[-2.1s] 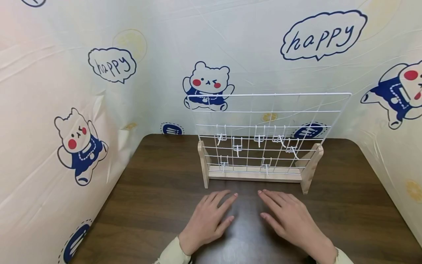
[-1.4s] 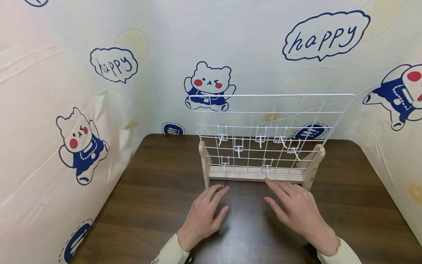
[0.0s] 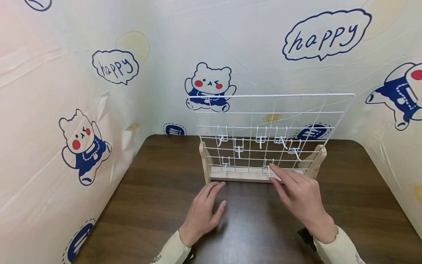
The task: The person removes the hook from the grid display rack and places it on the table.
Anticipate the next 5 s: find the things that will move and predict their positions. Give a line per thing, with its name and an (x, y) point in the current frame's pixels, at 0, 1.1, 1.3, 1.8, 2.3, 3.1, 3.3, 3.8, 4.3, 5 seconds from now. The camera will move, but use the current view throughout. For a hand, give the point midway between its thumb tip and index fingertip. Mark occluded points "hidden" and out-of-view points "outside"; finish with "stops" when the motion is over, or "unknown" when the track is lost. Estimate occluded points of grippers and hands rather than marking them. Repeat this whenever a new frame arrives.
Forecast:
left hand: (218, 192) (211, 185) (210, 183) (204, 178) (198, 171) (193, 163) (192, 160) (190, 155) (190, 152) (192, 148)
right hand: (265, 172) (276, 162) (278, 160) (282, 157) (284, 154) (284, 152) stops

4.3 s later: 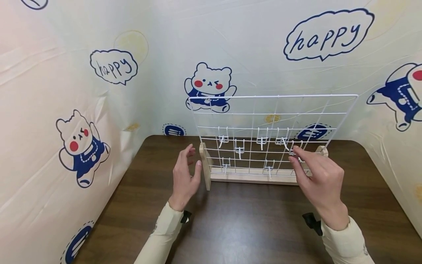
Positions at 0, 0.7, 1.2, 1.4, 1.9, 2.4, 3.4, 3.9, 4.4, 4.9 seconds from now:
white metal hook: (282, 141) (282, 141) (282, 141) (282, 141) (282, 141) (282, 141) (282, 140) (284, 139) (284, 144) (285, 153)
left hand: (190, 153) (192, 149) (193, 148) stops
right hand: (287, 153) (286, 152) (283, 150) (283, 150) (282, 148) (281, 148) (280, 146) (282, 146) (281, 153) (283, 163)

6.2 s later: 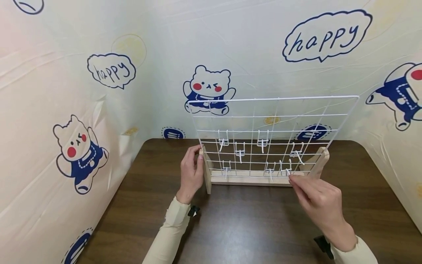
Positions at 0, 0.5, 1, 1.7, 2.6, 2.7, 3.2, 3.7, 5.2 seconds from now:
white metal hook: (286, 171) (287, 174) (289, 176) (291, 181) (291, 185) (291, 186) (291, 188) (293, 190) (294, 195)
right hand: (285, 180) (287, 183) (288, 185) (289, 189) (289, 191) (289, 192) (289, 194) (290, 196) (293, 202)

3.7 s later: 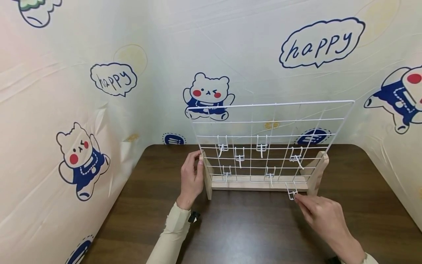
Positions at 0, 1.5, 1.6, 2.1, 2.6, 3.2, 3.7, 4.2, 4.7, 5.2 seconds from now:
white metal hook: (293, 194) (294, 199) (294, 200) (297, 201) (297, 202) stops
right hand: (290, 200) (293, 207) (294, 208) (299, 209) (298, 210) (293, 214) (292, 216) stops

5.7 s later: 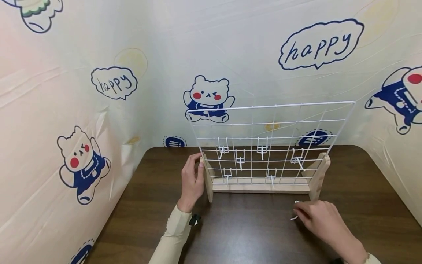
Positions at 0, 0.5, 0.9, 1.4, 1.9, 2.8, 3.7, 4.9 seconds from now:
right hand: (288, 210) (292, 197) (295, 189) (298, 179) (297, 173) (294, 168) (293, 168) (297, 164)

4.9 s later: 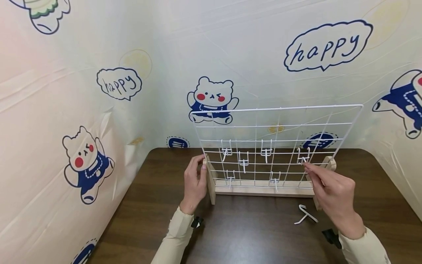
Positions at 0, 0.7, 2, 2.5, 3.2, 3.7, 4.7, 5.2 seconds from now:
white metal hook: (303, 159) (302, 163) (301, 175) (299, 179) (298, 184) (296, 187) (292, 195) (288, 198)
right hand: (302, 168) (300, 173) (299, 185) (298, 189) (295, 192) (293, 195) (289, 200) (284, 204)

